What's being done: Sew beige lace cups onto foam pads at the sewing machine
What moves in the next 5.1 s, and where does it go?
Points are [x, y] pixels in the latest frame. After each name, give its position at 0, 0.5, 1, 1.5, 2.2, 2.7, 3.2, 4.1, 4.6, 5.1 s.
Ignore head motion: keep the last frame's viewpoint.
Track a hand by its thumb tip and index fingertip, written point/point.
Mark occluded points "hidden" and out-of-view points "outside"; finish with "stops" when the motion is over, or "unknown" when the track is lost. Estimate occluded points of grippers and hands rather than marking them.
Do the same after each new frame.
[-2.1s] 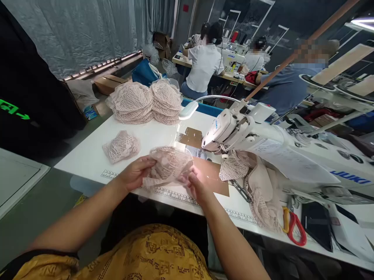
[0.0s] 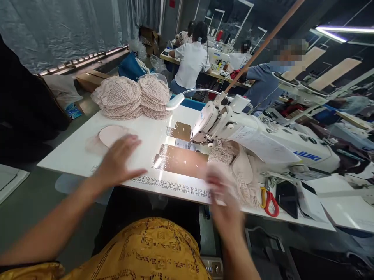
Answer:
beige lace cup with foam pad: [220, 181] [176, 185] [180, 210] [188, 191] [181, 175] [172, 175] [176, 171] [180, 168] [169, 151] [177, 146]
left hand: [145, 173]/[145, 147] [156, 170]/[164, 164] [174, 197]/[185, 169] [183, 189]/[182, 195] [178, 187]/[184, 179] [162, 187]/[169, 166] [172, 174]/[174, 167] [184, 165]/[180, 168] [168, 141]/[163, 146] [188, 159]/[186, 161]
right hand: [185, 195]/[179, 191] [188, 197]/[184, 193] [182, 200]/[181, 199] [191, 183]/[191, 168] [187, 174]/[185, 176] [177, 180]/[177, 180] [179, 166]/[180, 170] [184, 162]/[186, 168] [190, 160]/[189, 160] [197, 155]/[190, 154]

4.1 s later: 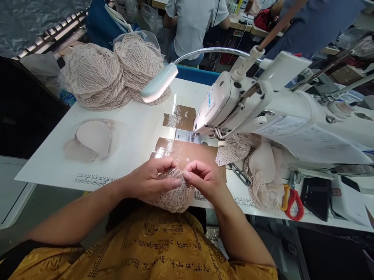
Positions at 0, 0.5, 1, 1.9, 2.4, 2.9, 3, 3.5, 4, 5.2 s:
beige lace cup with foam pad and mesh: [91, 141] [91, 141] [91, 141] [91, 141] [91, 141] [91, 141] [91, 141] [80, 151] [167, 202] [160, 188]
beige lace cup with foam pad: [172, 191] [161, 163] [178, 143] [182, 137] [180, 134] [171, 134] [162, 137] [125, 161] stops
left hand: [181, 180]/[177, 180] [157, 145]/[152, 150] [191, 155]/[188, 158] [191, 144]/[193, 141] [190, 142]/[194, 139] [185, 142]/[190, 134] [180, 142]/[182, 134] [66, 133]/[69, 143] [142, 232]/[145, 234] [156, 201]/[167, 189]
right hand: [182, 173]/[186, 179] [191, 166]/[190, 164] [202, 152]/[193, 150] [200, 150]/[192, 143] [199, 151]/[190, 144] [199, 150]/[191, 144] [199, 150]/[191, 144] [195, 153]/[192, 148] [170, 176]/[152, 178] [160, 211]/[159, 202]

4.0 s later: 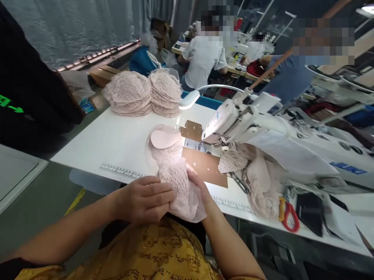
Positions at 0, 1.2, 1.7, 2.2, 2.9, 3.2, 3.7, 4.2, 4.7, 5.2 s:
beige lace cup with foam pad and mesh: [181, 191] [176, 180] [188, 179] [190, 214] [188, 183] [188, 182] [185, 182] [184, 183] [183, 191] [186, 197]
left hand: [162, 208]/[163, 211] [169, 192]/[180, 182] [175, 173]/[179, 175] [180, 185]/[179, 157] [190, 186]/[189, 182] [190, 190]/[190, 182] [177, 168]/[178, 170] [180, 175]/[178, 175] [179, 187]/[187, 176] [170, 194]/[161, 191]
right hand: [186, 167]/[168, 171] [175, 196]/[173, 191] [206, 180]/[207, 181] [211, 198]/[199, 192] [203, 184]/[198, 182] [200, 182]/[197, 184] [200, 191]/[195, 183] [195, 174]/[195, 181] [194, 180]/[195, 187] [195, 181]/[198, 189]

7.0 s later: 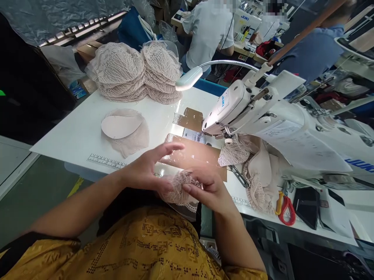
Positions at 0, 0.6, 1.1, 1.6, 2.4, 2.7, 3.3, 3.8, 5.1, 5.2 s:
beige lace cup with foam pad and mesh: [183, 191] [178, 183] [181, 180] [166, 148] [180, 144] [179, 142] [181, 134] [182, 133] [179, 158] [180, 161]
left hand: [173, 189]/[183, 150] [181, 175]/[178, 173] [188, 158]/[182, 166] [162, 123]/[160, 127] [201, 156]/[194, 159] [199, 148]/[197, 147] [197, 143]/[200, 139] [192, 138]/[195, 131] [188, 131]/[190, 132] [191, 150]/[194, 149]
right hand: [184, 188]/[186, 195] [187, 166]/[190, 174] [191, 161]/[194, 167] [208, 156]/[206, 158] [201, 156]/[195, 155] [204, 155]/[195, 150] [204, 152]/[195, 143] [205, 152]/[196, 145] [203, 155]/[195, 154] [205, 156]/[198, 157]

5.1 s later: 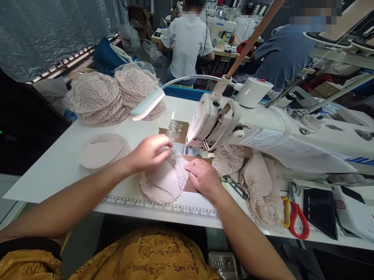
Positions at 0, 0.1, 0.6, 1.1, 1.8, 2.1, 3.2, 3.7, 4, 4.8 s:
beige lace cup with foam pad and mesh: [165, 179] [167, 181] [169, 182] [166, 170] [161, 164] [161, 166] [160, 165] [162, 160] [164, 150] [164, 143]
left hand: [169, 150]/[172, 150] [176, 168]/[180, 165] [179, 169]/[185, 156] [174, 162]/[185, 155] [176, 169]/[172, 174] [175, 175]/[179, 176] [173, 172]/[186, 166] [173, 167]/[186, 160] [173, 157]/[186, 152] [177, 152]/[186, 152]
right hand: [192, 170]/[184, 169] [194, 170]/[188, 173] [196, 169]/[186, 162] [195, 168]/[185, 162] [195, 174]/[187, 170] [191, 187]/[182, 181] [195, 181]/[186, 175] [195, 176]/[187, 173] [194, 167]/[187, 163] [194, 164]/[185, 155]

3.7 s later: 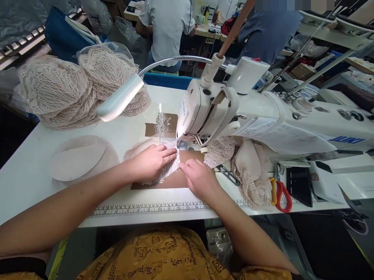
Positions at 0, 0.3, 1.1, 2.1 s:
beige lace cup with foam pad and mesh: [152, 159] [153, 148] [152, 140] [156, 164]
left hand: [165, 165]/[178, 156] [164, 154]/[177, 147] [167, 149]/[178, 147] [170, 160]/[170, 161]
right hand: [188, 171]/[180, 169] [187, 162]/[179, 158] [186, 159]/[177, 151] [188, 157]/[179, 153]

